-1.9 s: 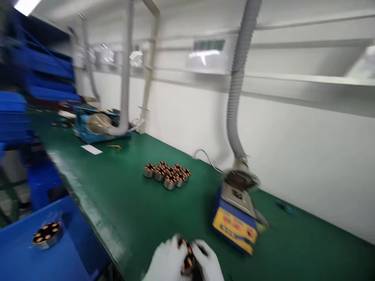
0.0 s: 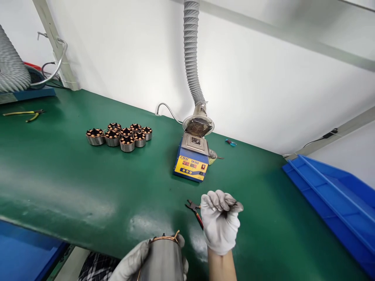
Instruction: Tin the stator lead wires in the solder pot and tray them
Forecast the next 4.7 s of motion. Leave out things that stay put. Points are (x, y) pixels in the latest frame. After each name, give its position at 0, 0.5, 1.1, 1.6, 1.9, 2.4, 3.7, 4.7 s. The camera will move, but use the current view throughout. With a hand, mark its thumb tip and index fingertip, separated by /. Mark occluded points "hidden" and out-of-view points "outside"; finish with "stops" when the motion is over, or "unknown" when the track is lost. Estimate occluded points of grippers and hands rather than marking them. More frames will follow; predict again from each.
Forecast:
copper-wound steel stator: (162, 261) (160, 265) (161, 276) (161, 280) outside outside outside (161, 225)
red-handled cutting pliers: (196, 212) (201, 212) (196, 257) (196, 261) (196, 262) (196, 263) (201, 219) (208, 211)
left hand: (147, 237)/(177, 244) (168, 277)/(168, 264) (171, 279)/(175, 267) outside/(172, 273) outside/(168, 277) outside/(167, 277) (150, 277)/(159, 267) (158, 205)/(160, 200)
right hand: (232, 204)/(220, 210) (193, 208)/(202, 199) (185, 261)/(180, 272) (189, 265)/(176, 261) (189, 263)/(184, 270) (190, 267)/(182, 267) (198, 215)/(198, 215) (167, 219)/(155, 215)

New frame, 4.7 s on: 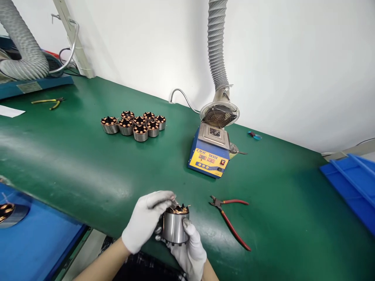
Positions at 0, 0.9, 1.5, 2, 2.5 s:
left hand: (172, 202)/(175, 196) (170, 225)/(168, 190) (171, 202)/(170, 196) (180, 196)/(180, 199) (159, 186)/(159, 187)
right hand: (183, 219)/(169, 211) (192, 209)/(170, 209) (185, 218)/(168, 216) (155, 234)/(183, 203) (154, 233)/(177, 207)

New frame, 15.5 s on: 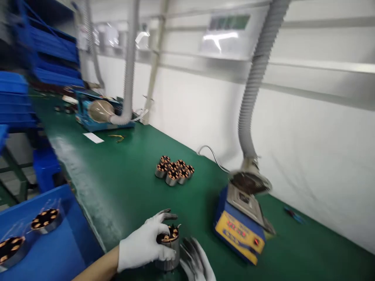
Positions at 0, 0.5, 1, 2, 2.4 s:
copper-wound steel stator: (168, 247) outside outside outside outside
left hand: (171, 259)/(172, 244) outside outside/(216, 278) outside/(214, 279) (207, 252)/(201, 258)

